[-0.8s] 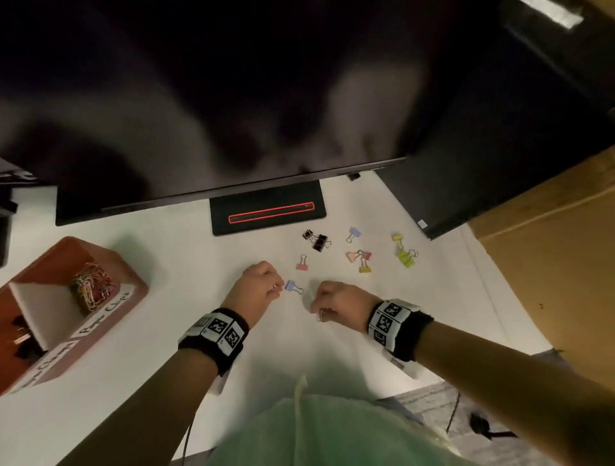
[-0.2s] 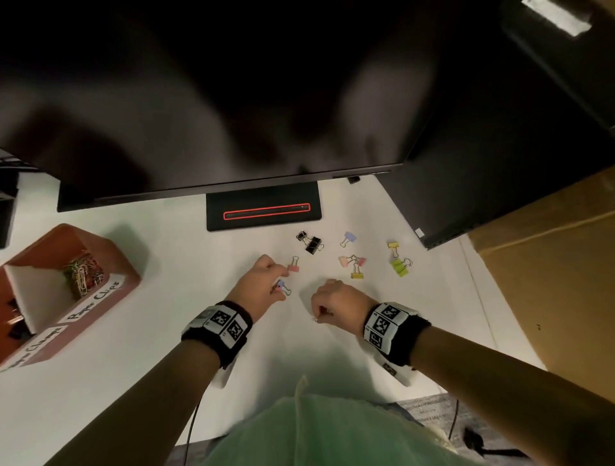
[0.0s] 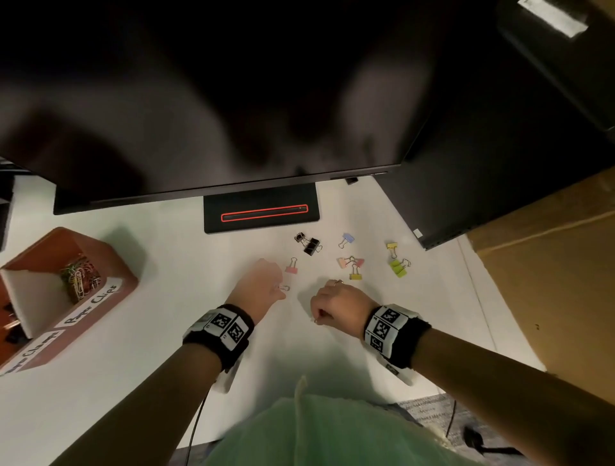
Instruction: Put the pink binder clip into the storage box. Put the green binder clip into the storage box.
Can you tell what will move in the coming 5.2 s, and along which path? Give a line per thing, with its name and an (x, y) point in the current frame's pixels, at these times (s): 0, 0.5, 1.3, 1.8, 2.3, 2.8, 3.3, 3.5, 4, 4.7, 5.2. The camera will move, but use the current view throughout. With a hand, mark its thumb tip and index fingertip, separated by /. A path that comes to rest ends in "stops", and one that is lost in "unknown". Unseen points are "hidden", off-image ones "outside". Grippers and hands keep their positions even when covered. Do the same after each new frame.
blue binder clip: (283, 287) (264, 291) (233, 297) hidden hidden hidden hidden hidden hidden hidden hidden
pink binder clip: (291, 267) (291, 264) (242, 291) outside hidden hidden hidden hidden hidden hidden hidden
black binder clips: (308, 244) (306, 244) (282, 279) outside hidden hidden hidden hidden hidden hidden hidden
bunch of pink and yellow binder clips: (352, 266) (352, 266) (352, 266) (352, 266) (352, 266) (352, 266) (354, 273) (345, 273) (331, 272) (308, 274) (277, 276)
green binder clip: (399, 267) (399, 267) (399, 267) (399, 267) (399, 267) (395, 269) (390, 271) (388, 277) (391, 251) (380, 267) (349, 240)
left hand: (283, 293)/(280, 284) (303, 272)/(293, 255) (249, 299)/(243, 291) outside outside (294, 274)/(301, 252) (353, 281)/(362, 264) (344, 277)/(350, 273) (327, 278)/(333, 277) (312, 281)/(315, 277) (288, 284)/(290, 280)
right hand: (318, 319)/(319, 316) (305, 244)/(306, 240) (265, 270)/(265, 270) outside (19, 313)/(20, 307) (370, 273)/(369, 250) (390, 279)/(386, 254) (388, 280)/(383, 266) (395, 256)/(383, 238) (380, 270)/(372, 262) (348, 246)/(339, 234)

